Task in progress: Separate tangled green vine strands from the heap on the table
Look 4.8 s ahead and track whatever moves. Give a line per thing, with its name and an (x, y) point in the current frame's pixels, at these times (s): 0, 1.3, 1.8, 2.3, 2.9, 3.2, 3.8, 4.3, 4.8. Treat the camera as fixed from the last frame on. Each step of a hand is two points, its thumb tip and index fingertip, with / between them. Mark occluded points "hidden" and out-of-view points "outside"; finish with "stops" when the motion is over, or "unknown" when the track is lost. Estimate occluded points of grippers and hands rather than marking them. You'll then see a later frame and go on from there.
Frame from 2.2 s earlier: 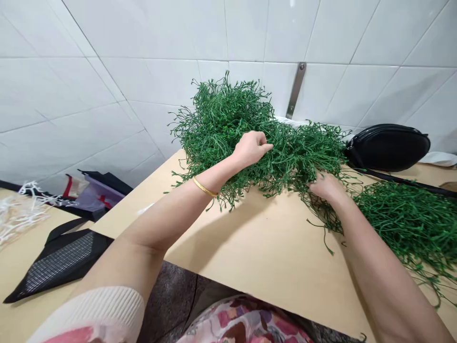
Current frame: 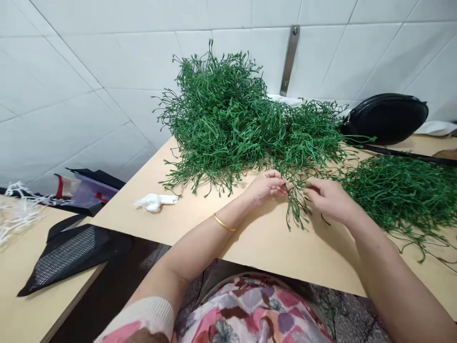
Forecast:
small tangle of green vine strands: (296, 197) hidden (271, 177) (266, 205) (283, 179) (279, 197) (289, 190) (285, 193) (282, 186)
right hand: (304, 190)/(304, 196) (274, 142)/(288, 128) (299, 156)/(305, 130) (308, 197)/(310, 206) (288, 180)/(294, 185) (293, 179)/(296, 185) (290, 172)/(297, 174) (296, 166)/(301, 168) (281, 185)/(284, 181)

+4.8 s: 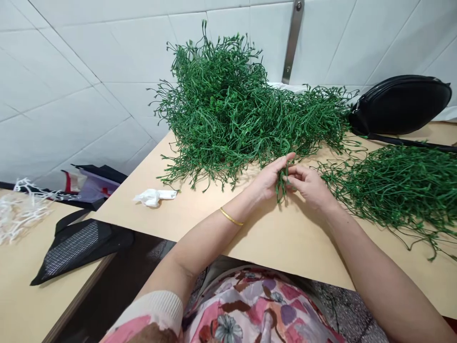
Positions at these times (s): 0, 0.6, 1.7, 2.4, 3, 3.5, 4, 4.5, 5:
small tangle of green vine strands: (282, 181) (295, 186) (282, 186) (283, 186) (277, 182) (281, 183) (285, 185) stops
left hand: (289, 158)/(297, 155) (293, 176)/(287, 175) (286, 177)/(282, 172) (287, 175)/(283, 173) (281, 169)/(276, 169) (284, 167)/(278, 169) (288, 170)/(282, 172) (291, 176)/(283, 180) (287, 182)/(284, 178)
right hand: (281, 179)/(285, 176) (297, 174)/(301, 172) (290, 179)/(286, 179) (289, 178)/(284, 181) (282, 190)/(280, 197) (286, 178)/(290, 187) (286, 182)/(289, 182) (289, 181)/(287, 180) (287, 179)/(289, 176)

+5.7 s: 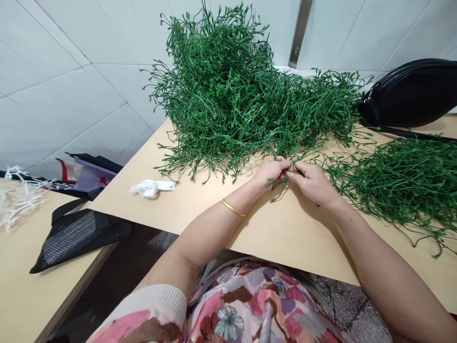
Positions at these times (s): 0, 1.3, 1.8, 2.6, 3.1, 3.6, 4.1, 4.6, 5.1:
small tangle of green vine strands: (283, 177) (282, 173) (293, 174) (293, 175) (291, 169) (288, 172) (291, 170) (291, 170) (293, 174)
left hand: (291, 164)/(286, 168) (283, 158)/(281, 156) (290, 161)/(285, 157) (295, 164)/(290, 160) (290, 159)/(286, 158) (290, 160)/(285, 159) (293, 158)/(288, 161) (296, 160)/(289, 163) (298, 175)/(286, 172)
right hand: (288, 174)/(297, 179) (306, 182)/(320, 190) (292, 171)/(294, 171) (285, 175)/(291, 176) (291, 175)/(291, 168) (289, 171)/(291, 179) (293, 168)/(298, 171) (293, 169)/(300, 174) (299, 184)/(306, 193)

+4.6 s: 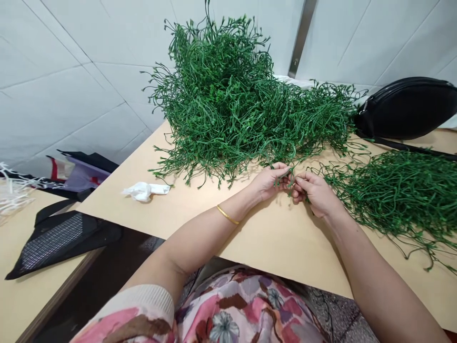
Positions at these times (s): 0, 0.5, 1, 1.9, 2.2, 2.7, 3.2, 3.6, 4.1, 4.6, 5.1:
small tangle of green vine strands: (288, 178) (290, 183) (289, 178) (291, 179) (294, 180) (294, 177) (295, 180) (294, 179) (293, 180) (295, 178) (306, 182)
left hand: (293, 168)/(286, 171) (294, 184)/(283, 180) (297, 182)/(291, 180) (296, 169)/(288, 176) (297, 172)/(291, 176) (296, 177)/(292, 181) (297, 174)/(290, 178) (296, 182)/(292, 184) (293, 184)/(291, 185) (298, 179)/(287, 187) (306, 182)/(290, 185)
right hand: (290, 177)/(297, 183) (295, 193)/(301, 202) (383, 160)/(377, 163) (298, 170)/(295, 178) (291, 182)/(291, 179) (297, 176)/(295, 184) (299, 172)/(303, 176) (294, 179)/(297, 179) (287, 189)/(288, 184) (293, 184)/(303, 193) (305, 190)/(301, 196)

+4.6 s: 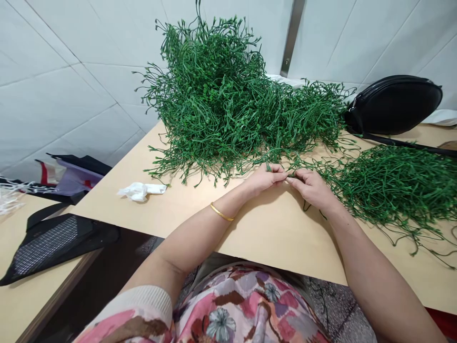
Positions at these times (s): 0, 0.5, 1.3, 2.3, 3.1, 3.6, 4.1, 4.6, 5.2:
small tangle of green vine strands: (288, 173) (298, 177) (291, 170) (294, 161) (290, 167) (283, 169) (281, 174) (275, 177) (278, 177)
left hand: (291, 174)/(281, 182) (298, 177)/(284, 180) (290, 167)/(293, 168) (283, 149)/(282, 133) (292, 164)/(281, 172) (286, 165)/(279, 166) (279, 171)/(275, 173) stops
right hand: (287, 179)/(297, 188) (297, 184)/(294, 191) (363, 163)/(363, 159) (303, 168)/(303, 165) (295, 167)/(293, 170) (286, 173)/(285, 176) (290, 171)/(284, 171) (287, 179)/(278, 176) (284, 175)/(284, 177)

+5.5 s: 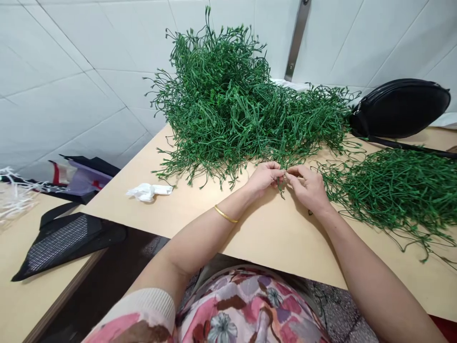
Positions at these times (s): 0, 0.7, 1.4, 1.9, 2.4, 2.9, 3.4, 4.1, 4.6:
right hand: (287, 175)/(285, 175) (284, 179)/(284, 188) (281, 185)/(280, 196) (298, 181)/(290, 181) (285, 186)/(284, 189) (288, 182)/(280, 171) (296, 180)/(286, 166) (283, 177)/(284, 174) (287, 179)/(283, 175)

